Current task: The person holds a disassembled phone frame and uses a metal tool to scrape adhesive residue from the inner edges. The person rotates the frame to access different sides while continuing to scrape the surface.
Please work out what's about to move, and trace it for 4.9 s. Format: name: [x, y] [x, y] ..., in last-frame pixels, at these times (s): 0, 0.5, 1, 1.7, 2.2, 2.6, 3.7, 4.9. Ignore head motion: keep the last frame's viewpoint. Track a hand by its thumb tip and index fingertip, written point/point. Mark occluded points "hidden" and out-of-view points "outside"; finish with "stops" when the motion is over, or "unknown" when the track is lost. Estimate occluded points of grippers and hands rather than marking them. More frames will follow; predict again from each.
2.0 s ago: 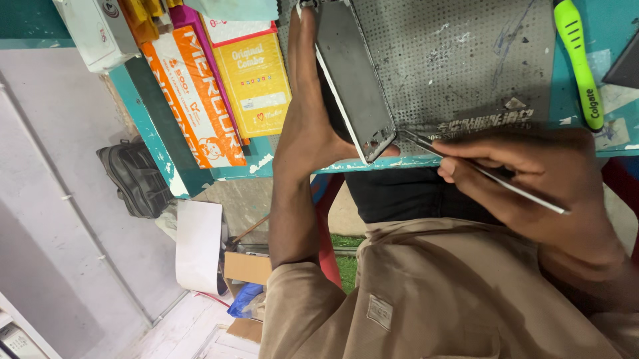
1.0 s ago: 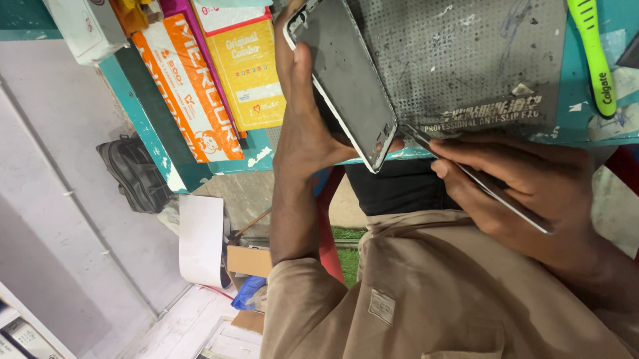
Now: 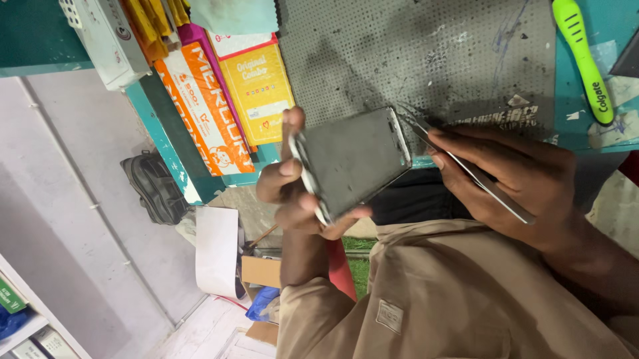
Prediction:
white-edged phone frame: [351, 162] [351, 168] [326, 143] [328, 147] [326, 147] [326, 147] [328, 152] [347, 148]
metal tweezers: [468, 169] [461, 165] [452, 185] [449, 185] [443, 186] [448, 184] [439, 179] [447, 189]
left hand: [371, 200]/[306, 192] [336, 219]/[305, 149] [356, 187]/[297, 182] [320, 199]/[282, 135] [323, 195]/[289, 130] [306, 197]/[290, 130] [302, 203]/[296, 131] [343, 199]/[324, 122]
right hand: [434, 161]/[437, 135] [427, 155]/[429, 129] [429, 177]/[430, 152] [429, 175]/[433, 155] [421, 178]/[422, 155] [426, 173]/[429, 152] [415, 162]/[418, 141] [425, 179]/[429, 159]

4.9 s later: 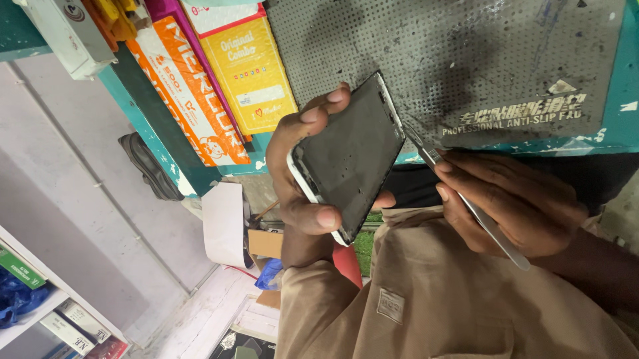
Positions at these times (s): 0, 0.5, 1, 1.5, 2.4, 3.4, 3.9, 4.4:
metal tweezers: [465, 198] [465, 200] [472, 194] [478, 195] [488, 184] [480, 191] [476, 192] [465, 174]
left hand: [345, 216]/[321, 128] [352, 218]/[320, 123] [344, 218]/[319, 129] [321, 215]/[311, 131] [321, 217]/[310, 128] [322, 218]/[309, 130] [324, 220]/[308, 130] [314, 213]/[304, 129]
right hand: [440, 183]/[445, 164] [443, 185]/[448, 168] [440, 180]/[445, 155] [441, 178]/[449, 153] [468, 180]/[476, 155] [450, 179]/[456, 155] [445, 185]/[451, 157] [433, 155]/[444, 134]

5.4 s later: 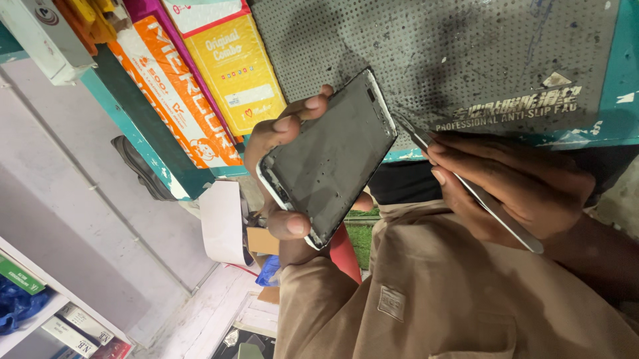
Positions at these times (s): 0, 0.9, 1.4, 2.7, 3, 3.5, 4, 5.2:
white-edged phone frame: [329, 157] [321, 157] [319, 155] [316, 158] stops
metal tweezers: [467, 184] [472, 191] [460, 189] [461, 195] [459, 193] [455, 192] stops
left hand: [306, 222]/[293, 133] [296, 219]/[276, 134] [297, 218]/[264, 138] [288, 220]/[265, 137] [290, 220]/[267, 138] [293, 219]/[272, 137] [286, 222]/[272, 140] [288, 220]/[271, 139]
right hand: [437, 177]/[444, 151] [440, 181]/[442, 152] [429, 171]/[431, 149] [433, 174]/[434, 161] [429, 172]/[432, 157] [431, 169]/[430, 157] [428, 165]/[433, 156] [429, 170]/[428, 156]

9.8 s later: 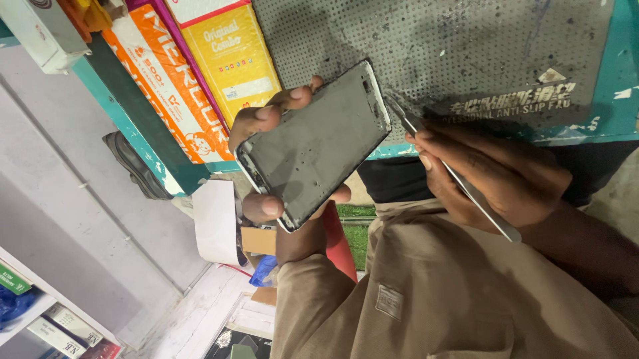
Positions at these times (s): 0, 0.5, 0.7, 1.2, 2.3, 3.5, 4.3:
metal tweezers: [452, 172] [456, 177] [460, 179] [454, 170] [440, 182] stops
left hand: [294, 202]/[269, 124] [286, 201]/[266, 126] [282, 202]/[267, 123] [309, 197]/[267, 123] [299, 202]/[266, 126] [287, 202]/[267, 118] [288, 203]/[267, 124]
right hand: [425, 154]/[423, 131] [432, 164]/[431, 138] [428, 160]/[426, 135] [427, 154]/[423, 131] [422, 162]/[419, 144] [419, 163]/[413, 147] [420, 160]/[414, 142]

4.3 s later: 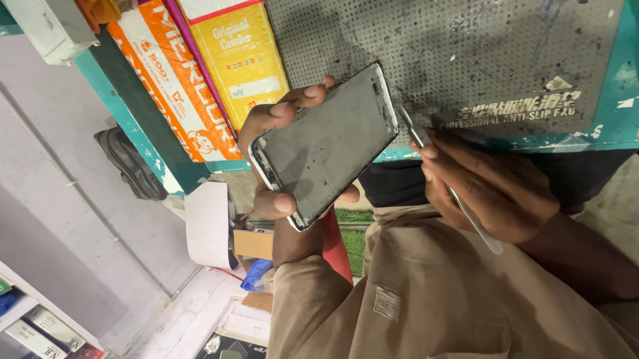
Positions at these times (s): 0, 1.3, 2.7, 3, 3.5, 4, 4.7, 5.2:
metal tweezers: [448, 185] [444, 183] [450, 181] [450, 176] [451, 175] [451, 177] [439, 173] [453, 183]
left hand: [301, 201]/[285, 120] [330, 205]/[278, 134] [291, 204]/[280, 120] [292, 200]/[285, 119] stops
right hand: [431, 163]/[429, 145] [426, 160]/[424, 144] [428, 157]/[427, 143] [431, 157]/[432, 144] [431, 152]/[430, 140] [426, 153]/[427, 140] [419, 148]/[419, 131] [432, 156]/[433, 144]

